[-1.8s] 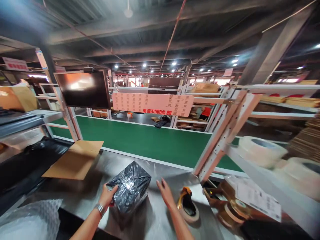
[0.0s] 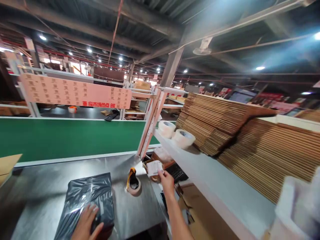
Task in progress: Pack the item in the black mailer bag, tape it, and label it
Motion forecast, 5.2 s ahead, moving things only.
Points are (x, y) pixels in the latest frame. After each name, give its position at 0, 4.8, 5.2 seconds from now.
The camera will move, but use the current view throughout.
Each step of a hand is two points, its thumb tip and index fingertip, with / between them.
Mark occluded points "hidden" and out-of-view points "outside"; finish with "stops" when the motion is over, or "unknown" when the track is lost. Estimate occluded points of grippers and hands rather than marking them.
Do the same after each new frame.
white shipping label: (154, 167) hidden (79, 200)
left hand: (101, 223)/(99, 210) (90, 200)/(91, 193) unknown

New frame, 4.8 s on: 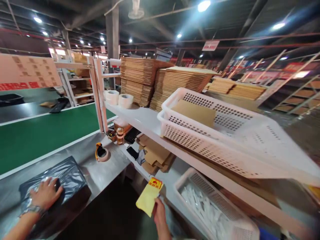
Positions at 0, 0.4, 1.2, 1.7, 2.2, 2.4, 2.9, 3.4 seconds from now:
yellow sticker backing sheet: hidden (129, 210) outside outside outside outside outside outside
red and yellow fragile sticker: hidden (131, 182) (114, 226) (100, 239) (77, 188) (70, 174) (71, 178) (69, 176)

